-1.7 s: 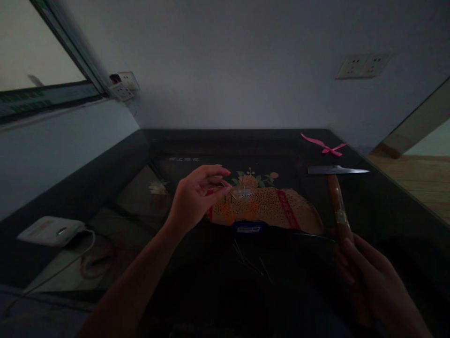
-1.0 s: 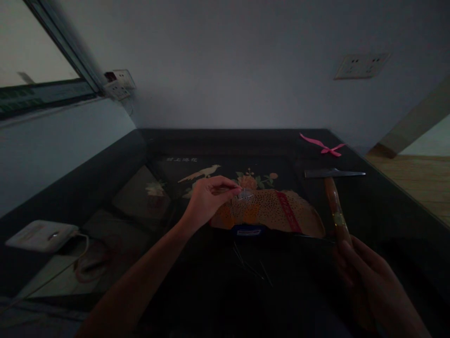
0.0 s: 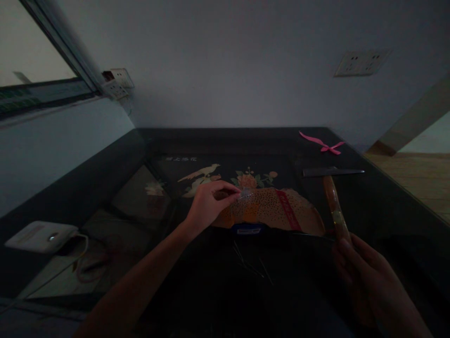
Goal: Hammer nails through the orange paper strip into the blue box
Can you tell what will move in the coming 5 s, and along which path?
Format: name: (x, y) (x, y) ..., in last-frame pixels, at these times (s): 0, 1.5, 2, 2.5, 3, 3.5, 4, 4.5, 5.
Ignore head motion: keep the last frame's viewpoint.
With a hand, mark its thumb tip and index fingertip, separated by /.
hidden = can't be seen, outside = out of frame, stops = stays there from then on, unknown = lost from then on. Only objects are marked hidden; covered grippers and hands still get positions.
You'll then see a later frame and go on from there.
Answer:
wooden-handled hammer: (339, 218) (345, 214) (324, 196) (303, 204) (297, 207) (321, 205) (366, 209) (373, 216) (362, 216)
left hand: (238, 194)/(239, 194) (241, 199)/(242, 199) (240, 201)/(239, 202) (239, 200)/(239, 202) (239, 200)/(238, 201) (240, 200)/(238, 203) (237, 200)/(239, 192) (231, 252)/(238, 251) (229, 248)/(232, 247)
right hand: (333, 240)/(332, 244) (340, 236)/(334, 230) (349, 237)/(345, 233) (323, 233)/(317, 231) (322, 235)/(311, 229) (341, 240)/(331, 229) (366, 237)/(356, 230) (365, 234)/(352, 230) (358, 234)/(347, 232)

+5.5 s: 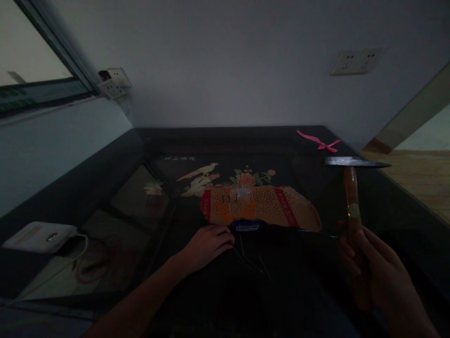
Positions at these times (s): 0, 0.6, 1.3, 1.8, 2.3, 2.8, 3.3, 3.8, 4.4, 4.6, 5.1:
wooden-handled hammer: (354, 211) (354, 213) (353, 212) (353, 212) (354, 212) (351, 212) (353, 212) (357, 195) (316, 199) (299, 208) (305, 202)
thin steel nail: hidden (234, 242) (236, 246) (244, 271) (243, 191) (242, 197) stops
left hand: (230, 246)/(232, 245) (229, 242)/(234, 242) (233, 245)/(235, 239) (241, 270)/(244, 276) (241, 186)/(241, 186) (240, 193)/(240, 193) (241, 195)/(241, 195) stops
right hand: (348, 230)/(339, 228) (350, 231)/(340, 228) (350, 230)/(338, 226) (349, 231)/(337, 227) (350, 232)/(341, 229) (347, 231)/(342, 234) (344, 235)/(340, 229) (365, 226)/(356, 221) (331, 225)/(320, 223) (324, 230)/(313, 225) (328, 230)/(317, 224)

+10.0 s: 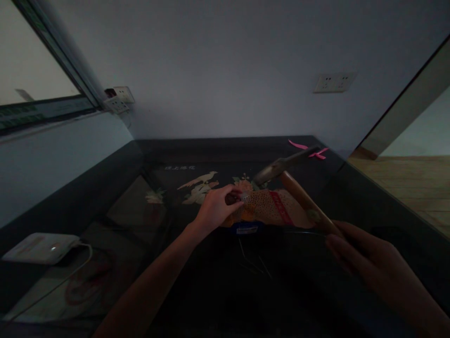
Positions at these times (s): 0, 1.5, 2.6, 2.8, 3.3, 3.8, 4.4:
wooden-handled hammer: (313, 209) (341, 210) (339, 211) stops
thin steel nail: (242, 249) (237, 243) (246, 234) (245, 199) stops
left hand: (242, 203)/(243, 196) (227, 244)/(231, 244) (232, 229)/(239, 229) (238, 198)/(239, 194) (246, 193)/(247, 189) (245, 195)/(249, 192) (245, 197)/(249, 195)
right hand: (323, 238)/(314, 231) (340, 227)/(329, 226) (337, 228)/(328, 227) stops

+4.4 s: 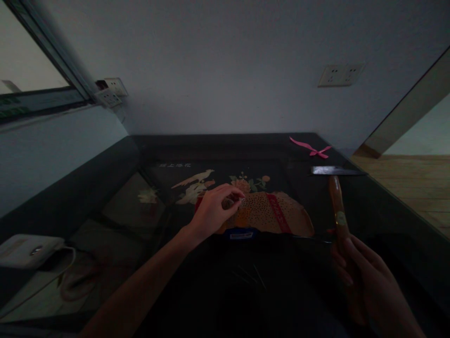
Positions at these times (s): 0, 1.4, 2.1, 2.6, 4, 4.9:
wooden-handled hammer: (340, 218) (294, 213) (306, 209) (337, 208) (345, 211) (338, 212)
left hand: (239, 201)/(243, 199) (239, 207)/(240, 206) (238, 206)/(239, 207) (232, 205)/(236, 195) (233, 280)/(242, 272) (228, 271)/(228, 268)
right hand: (339, 239)/(329, 235) (324, 237)/(309, 231) (328, 239)/(317, 230) (338, 231)/(329, 227) stops

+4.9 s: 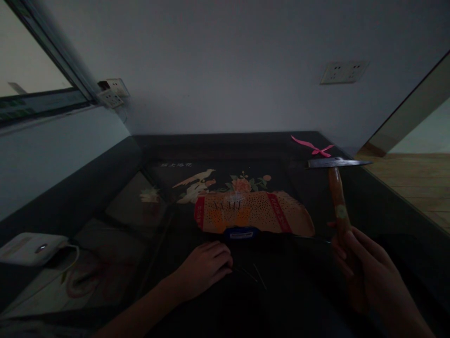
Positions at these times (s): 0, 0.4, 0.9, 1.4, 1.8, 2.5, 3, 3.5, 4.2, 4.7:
wooden-handled hammer: (341, 211) (340, 211) (340, 211) (340, 212) (341, 211) (339, 210) (334, 204) (310, 212) (308, 216) (316, 214)
thin steel nail: (249, 275) (250, 276) (247, 273) (240, 208) (247, 201) stops
left hand: (228, 270)/(229, 267) (243, 277)/(242, 271) (244, 272)/(240, 275) (238, 214)/(239, 213) (244, 198)/(245, 197) (244, 203)/(244, 202) stops
right hand: (339, 230)/(329, 228) (338, 231)/(328, 227) (339, 231)/(329, 229) (341, 231)/(331, 230) (341, 230)/(329, 226) (338, 230)/(329, 225) (351, 238)/(342, 225) (332, 240)/(319, 235) (329, 246)/(317, 240) (335, 247)/(323, 242)

